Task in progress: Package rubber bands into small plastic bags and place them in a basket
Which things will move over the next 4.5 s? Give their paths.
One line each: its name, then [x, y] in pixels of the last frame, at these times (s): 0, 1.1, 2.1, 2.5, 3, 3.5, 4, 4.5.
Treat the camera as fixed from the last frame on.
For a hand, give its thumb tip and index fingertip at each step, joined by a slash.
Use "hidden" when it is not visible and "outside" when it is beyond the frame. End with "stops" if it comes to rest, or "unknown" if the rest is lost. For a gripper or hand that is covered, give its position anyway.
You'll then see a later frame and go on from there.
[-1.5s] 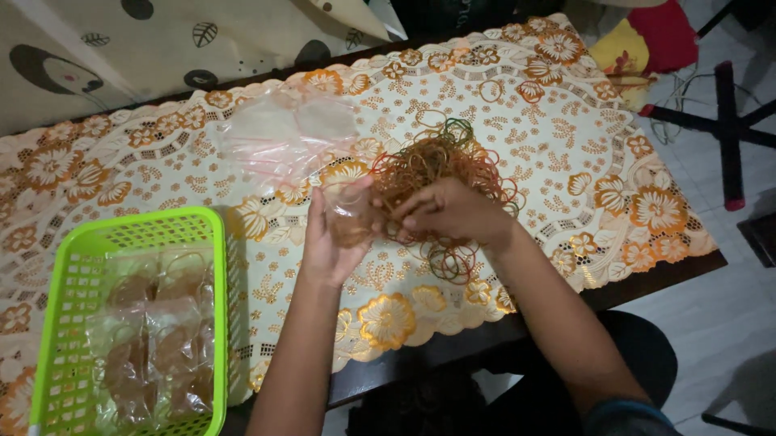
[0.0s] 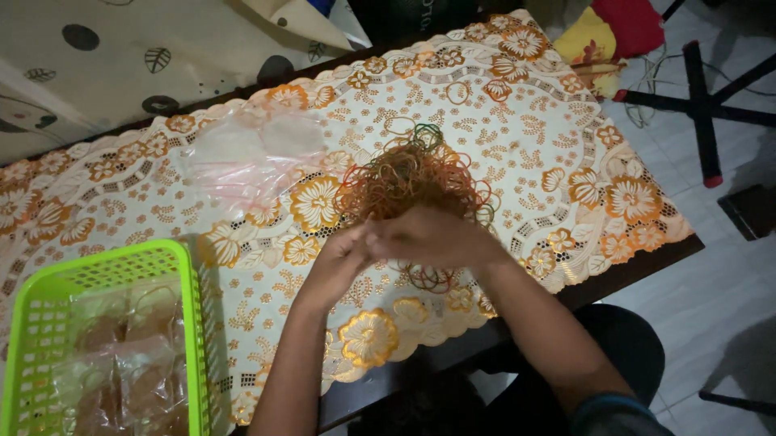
small clear plastic bag of rubber bands: [373, 246] [355, 233] [334, 234] [343, 233] [341, 236] [337, 240] [354, 240] [369, 246]
left hand: [374, 236]/[391, 238] [332, 213]/[372, 221] [305, 208]/[356, 199] [317, 213]/[369, 208] [307, 212]/[362, 207] [308, 209]/[366, 211] [372, 205]/[378, 217] [373, 232]/[388, 239]
right hand: [378, 244]/[386, 268] [425, 164]/[430, 164] [379, 213]/[378, 199] [373, 204]/[373, 195] [391, 198]/[381, 175] [379, 247]/[380, 248] [368, 227]/[368, 224] [374, 268]/[382, 267]

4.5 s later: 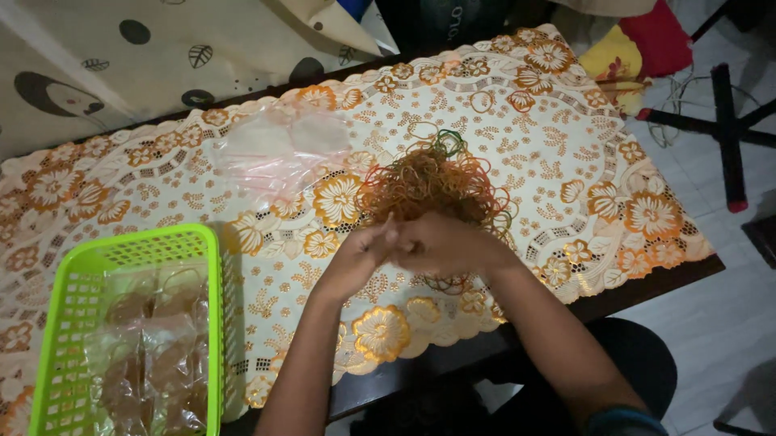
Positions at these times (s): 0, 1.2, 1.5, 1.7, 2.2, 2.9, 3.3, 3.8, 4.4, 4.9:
small clear plastic bag of rubber bands: [390, 243] [378, 228] [379, 232] [382, 235] [381, 234] [388, 234] [398, 228] [399, 225] [374, 230] [380, 229]
left hand: [395, 230]/[408, 238] [369, 214]/[372, 206] [375, 214]/[376, 205] [380, 219]/[380, 207] [376, 220]/[377, 214] [383, 224]/[380, 220] [377, 228]/[376, 223] [373, 229]/[369, 225] [344, 208]/[358, 212] [372, 208]/[375, 214]
right hand: [395, 265]/[401, 265] [397, 215]/[394, 205] [390, 214]/[385, 203] [388, 213]/[386, 207] [392, 215]/[387, 209] [391, 218]/[392, 212] [406, 203]/[408, 197] [411, 194]/[413, 194] [383, 204]/[373, 209] [390, 204]/[379, 210]

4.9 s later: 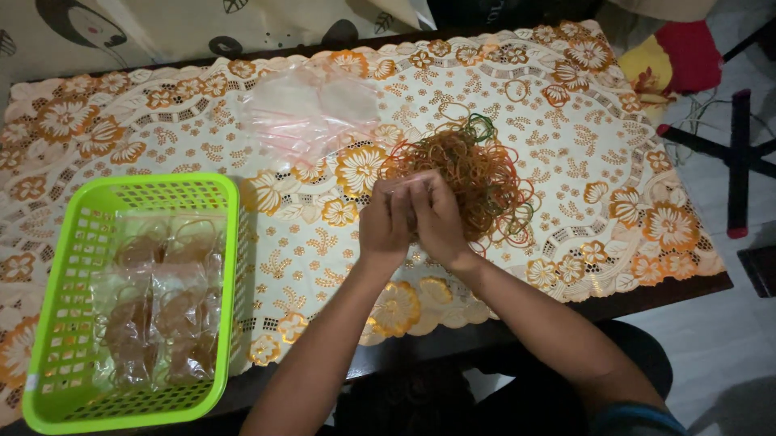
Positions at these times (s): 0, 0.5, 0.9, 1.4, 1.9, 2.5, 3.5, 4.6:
small clear plastic bag of rubber bands: [407, 203] [410, 201] [411, 200] [412, 195] [410, 191] [398, 204] [106, 356] [133, 350]
left hand: [406, 180]/[405, 187] [401, 186]/[403, 189] [403, 188]/[403, 193] [403, 187]/[403, 192] [398, 189]/[403, 193] [392, 195]/[395, 191] [40, 412]/outside [134, 414]/[92, 396]
right hand: [421, 179]/[407, 184] [422, 183]/[410, 193] [419, 184]/[408, 193] [417, 180]/[406, 191] [412, 182]/[405, 193] [401, 187]/[398, 182] [80, 355]/[59, 335] [129, 381]/[112, 364]

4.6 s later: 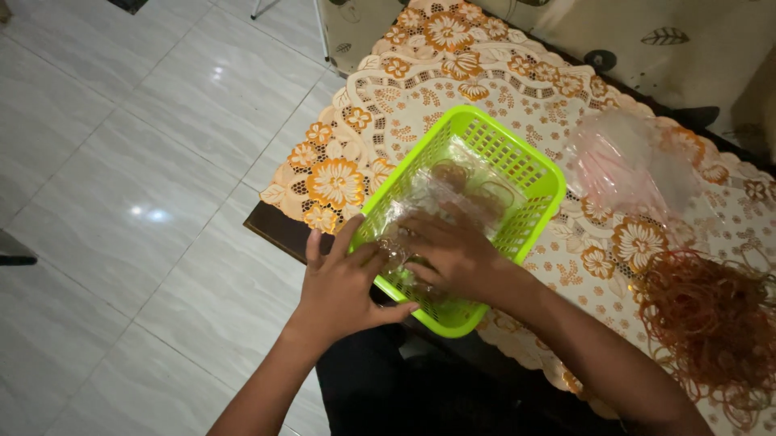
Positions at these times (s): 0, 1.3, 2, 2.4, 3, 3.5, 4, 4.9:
small clear plastic bag of rubber bands: [398, 240] [419, 227] stops
small clear plastic zip bag: hidden [617, 183] [603, 278] [660, 295] [658, 309] [651, 304] [635, 309] [657, 308]
left hand: [418, 300]/[387, 260] [620, 354]/[624, 347] [618, 257]/[608, 234] [663, 282]/[661, 275] [690, 293]/[687, 286] [658, 286]/[677, 279] [667, 289]/[657, 287] [662, 263]/[682, 284]
right hand: [404, 267]/[401, 245] [570, 210]/[565, 195] [601, 305]/[602, 291] [667, 302]/[681, 283] [685, 300]/[686, 296] [698, 304]/[699, 295] [675, 319]/[676, 308] [689, 331]/[694, 326]

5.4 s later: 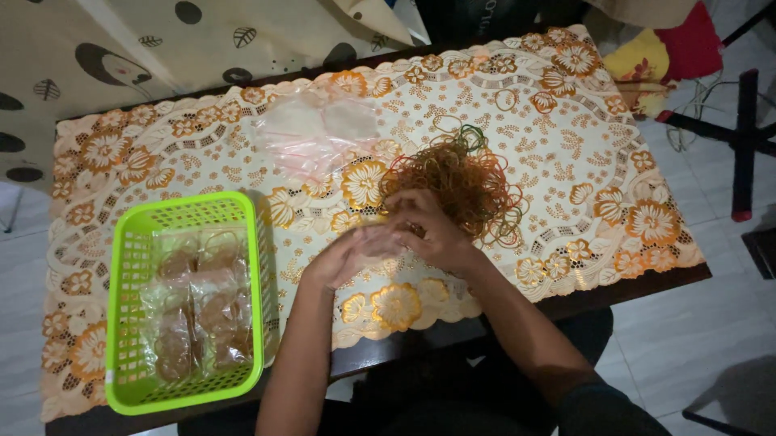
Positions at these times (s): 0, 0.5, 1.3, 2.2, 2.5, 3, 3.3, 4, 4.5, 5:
small clear plastic zip bag: [377, 246] [381, 248] [372, 241] [373, 232] [375, 228] [392, 229] [398, 224] [397, 230] [391, 227] [376, 219]
pile of colored rubber bands: [452, 185] [452, 185] [452, 185] [452, 185] [452, 185] [452, 185] [452, 185] [452, 185] [447, 194] [431, 195]
left hand: [361, 222]/[398, 227] [374, 258]/[392, 223] [398, 259]/[381, 217] [392, 240]/[371, 204] [393, 239]/[375, 210] [412, 235]/[392, 207] [420, 243]/[401, 205] [419, 250]/[399, 209] [415, 243]/[395, 205] [405, 234]/[377, 197]
right hand: [392, 235]/[387, 229] [392, 240]/[386, 234] [400, 247]/[380, 235] [385, 238]/[387, 235] [387, 235]/[390, 233] [427, 194]/[425, 196] [481, 169]/[484, 165] [478, 176]/[477, 168] [483, 168]/[508, 141] [415, 228]/[431, 162]

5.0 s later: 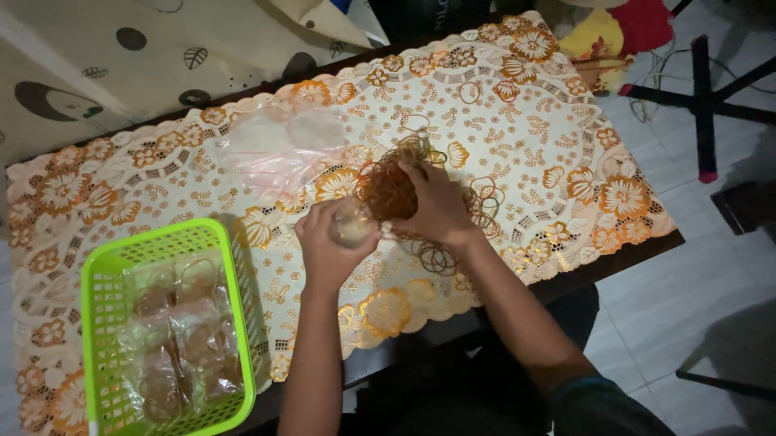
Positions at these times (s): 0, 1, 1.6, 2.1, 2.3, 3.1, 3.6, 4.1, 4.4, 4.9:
small clear plastic zip bag: [352, 226] [359, 227] [366, 223] [363, 226] [361, 224] [332, 212] [328, 213] [322, 213] [342, 215] [361, 226]
pile of colored rubber bands: [405, 194] [415, 192] [405, 184] [408, 183] [419, 176] [441, 168] [435, 172] [436, 177] [440, 177] [432, 182]
left hand: [382, 237]/[349, 204] [390, 240]/[359, 206] [392, 238]/[364, 203] [390, 242]/[364, 205] [389, 236]/[363, 202] [357, 217]/[327, 189] [355, 220]/[324, 190] [351, 215]/[317, 188] [369, 222]/[340, 190] [384, 239]/[362, 211]
right hand: [393, 229]/[400, 162] [462, 182]/[477, 158] [398, 224]/[429, 154] [429, 214]/[421, 170] [439, 192]/[446, 153] [376, 198]/[364, 186] [435, 217]/[424, 207] [374, 281]/[367, 234] [383, 231]/[378, 212] [441, 214]/[463, 165]

